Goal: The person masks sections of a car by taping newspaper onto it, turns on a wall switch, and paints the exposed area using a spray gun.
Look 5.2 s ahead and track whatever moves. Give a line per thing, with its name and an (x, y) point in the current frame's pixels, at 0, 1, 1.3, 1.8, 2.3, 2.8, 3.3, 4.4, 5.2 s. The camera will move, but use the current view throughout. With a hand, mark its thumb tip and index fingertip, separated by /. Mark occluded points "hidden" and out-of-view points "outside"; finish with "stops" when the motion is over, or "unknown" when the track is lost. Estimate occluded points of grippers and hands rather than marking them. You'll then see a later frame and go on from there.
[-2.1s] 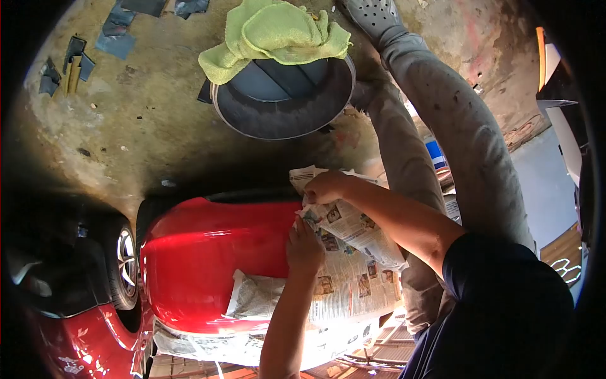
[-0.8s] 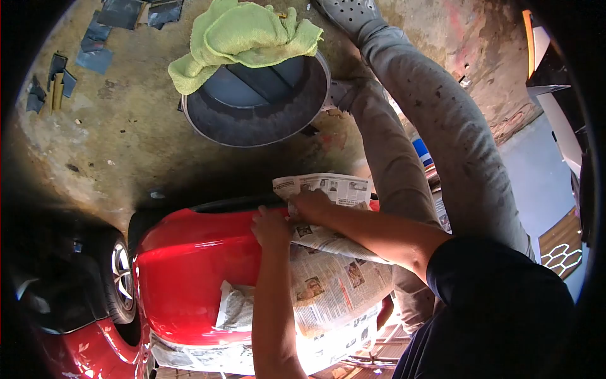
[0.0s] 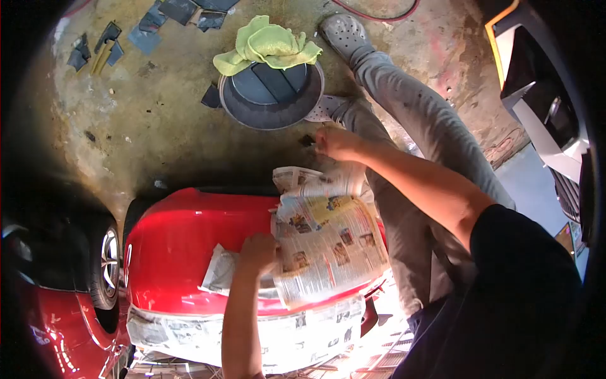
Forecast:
newspaper sheet with blue advert: (327, 242) (259, 180) (248, 185) (237, 199) (236, 197) (238, 183) (242, 164) (242, 164) hidden
left hand: (274, 252)/(274, 251) (193, 251)/(168, 239) (172, 243)/(153, 224) (200, 210)/(195, 186) (195, 232)/(172, 220) (323, 290)/(303, 270) (414, 303)/(410, 289) (488, 248)/(488, 237) (522, 244)/(521, 237)
right hand: (317, 149)/(321, 143) (202, 257)/(206, 241) (205, 261)/(199, 243) (336, 179)/(330, 167) (361, 160)/(351, 145) (470, 175)/(459, 149) (513, 34)/(510, 27) (425, 269)/(424, 266) (471, 249)/(470, 248)

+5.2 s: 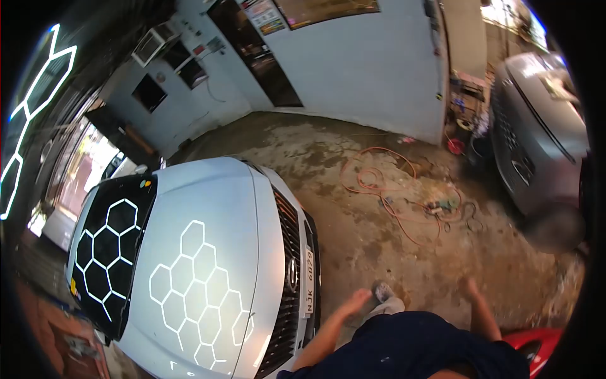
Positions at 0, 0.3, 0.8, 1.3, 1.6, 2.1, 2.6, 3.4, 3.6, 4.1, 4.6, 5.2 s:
black power plug with cord: hidden hidden hidden hidden hidden outside outside outside outside outside (383, 7) hidden
left hand: (368, 292)/(368, 292) (265, 105)/(237, 84) (315, 10)/outside (329, 8)/outside (322, 10)/(316, 1) (309, 6)/outside outside outside outside outside (364, 2)/outside (379, 98)/(379, 99)
right hand: (461, 283)/(460, 285) (448, 296)/(447, 300) (455, 214)/(456, 216) (420, 105)/(421, 107) (409, 112)/(412, 116) (382, 50)/(381, 47) outside outside outside outside (389, 10)/(391, 9) (338, 150)/(337, 154)

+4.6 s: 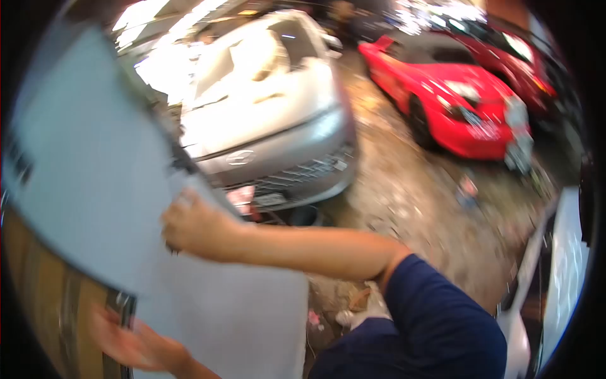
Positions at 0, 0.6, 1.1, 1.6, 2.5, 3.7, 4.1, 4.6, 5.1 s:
paint spray gun with cup: hidden hidden hidden (550, 205) (550, 205) (550, 205) (549, 205) (541, 178) (519, 178)
red air hose: hidden (540, 206) (540, 206) (540, 206) (540, 206) (540, 206) (537, 204) (536, 183) (537, 188)
left hand: (126, 317)/(93, 309) (354, 337)/(350, 339) (437, 262)/(432, 263) (472, 215)/(467, 214) (536, 160)/(534, 165) (522, 192)/(520, 195) (525, 186)/(524, 187) (528, 188)/(527, 189) (524, 193)/(522, 194)
right hand: (182, 241)/(177, 234) (482, 318)/(481, 319) (500, 299)/(498, 301) (529, 240)/(528, 245) (546, 171)/(544, 175) (546, 216)/(547, 221) (547, 206)/(548, 210) (539, 181)/(539, 182) (519, 183)/(519, 184)

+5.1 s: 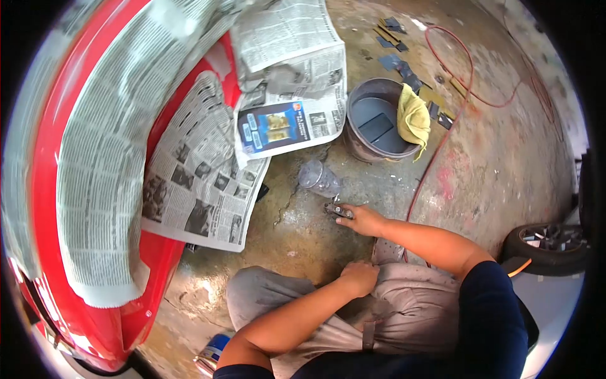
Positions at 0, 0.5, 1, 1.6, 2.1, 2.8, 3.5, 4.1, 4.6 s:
paint spray gun with cup: (327, 191) (334, 188) (339, 188) (340, 186) (340, 183) (339, 181) (346, 175) (362, 126) (314, 87)
red air hose: (434, 156) (433, 158) (436, 156) (436, 156) (436, 155) (436, 156) (436, 154) (447, 146) (470, 159)
left hand: (374, 279)/(370, 272) (362, 277)/(359, 270) (362, 278)/(359, 270) (362, 278)/(359, 270) (362, 278)/(358, 270) (362, 279)/(357, 271) (362, 280)/(358, 271) (382, 202)/(387, 192) (340, 168)/(348, 160)
right hand: (338, 221)/(340, 206) (346, 217)/(350, 205) (349, 215)/(353, 203) (349, 213)/(356, 203) (350, 211)/(355, 199) (349, 210)/(350, 192) (356, 204)/(361, 191) (358, 188)/(350, 155) (303, 135)/(303, 120)

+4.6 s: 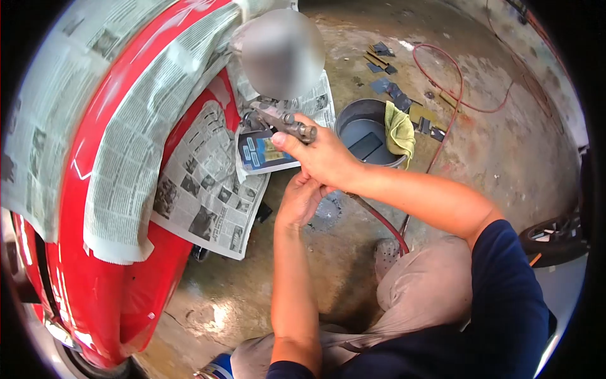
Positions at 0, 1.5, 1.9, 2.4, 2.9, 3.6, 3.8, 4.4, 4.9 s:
paint spray gun with cup: (284, 104) (273, 87) (268, 97) (260, 101) (262, 101) (264, 104) (271, 100) (283, 99) (260, 117)
red air hose: (439, 150) (438, 134) (438, 137) (438, 138) (432, 135) (404, 139) (376, 164) (326, 228) (310, 240)
left hand: (319, 173)/(327, 166) (314, 167)/(316, 155) (312, 167)/(317, 157) (315, 166)/(318, 155) (319, 169)/(323, 158) (324, 169)/(328, 158) (322, 169)/(331, 158) (309, 161)/(320, 153) (285, 163)/(295, 152)
right hand: (274, 139)/(281, 132) (272, 118)/(276, 117) (266, 136)/(275, 124) (266, 144)/(273, 126) (270, 149)/(276, 124) (268, 154)/(277, 125) (268, 155)/(279, 122) (275, 152)/(281, 122) (255, 159)/(255, 129)

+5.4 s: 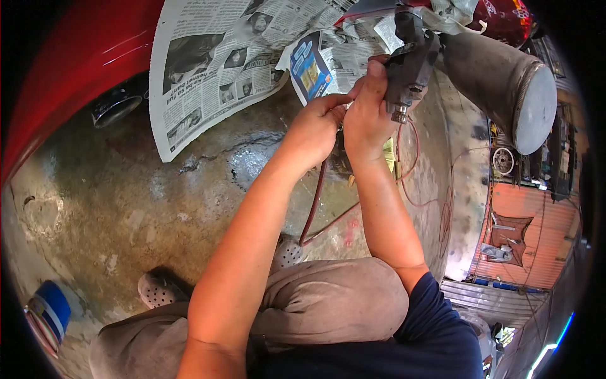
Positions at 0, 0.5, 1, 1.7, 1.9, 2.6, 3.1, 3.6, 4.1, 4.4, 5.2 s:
paint spray gun with cup: (436, 66) (443, 67) (466, 80) (474, 89) (465, 85) (470, 86) (477, 95) (472, 96) (466, 99) (457, 97) (438, 84)
red air hose: (314, 208) (320, 214) (341, 214) (367, 223) (392, 221) (433, 235) (454, 244) (445, 236) (434, 231) (427, 228) (417, 231)
left hand: (344, 106)/(350, 101) (349, 109)/(354, 105) (367, 114)/(371, 109) (394, 137)/(394, 137) (385, 142)/(386, 142) (383, 151)/(382, 148) (380, 157)/(377, 136) (393, 154)/(389, 145) (393, 153)/(393, 149) (387, 148)/(389, 147) (376, 152)/(374, 145)
right hand: (362, 68)/(400, 58) (372, 69)/(395, 61) (407, 81)/(417, 79) (418, 94)/(423, 92) (424, 95)/(428, 85) (457, 115)/(439, 91) (470, 140)/(448, 109) (465, 126)/(446, 105) (455, 117)/(446, 99) (443, 117)/(440, 96) (421, 108)/(416, 100)

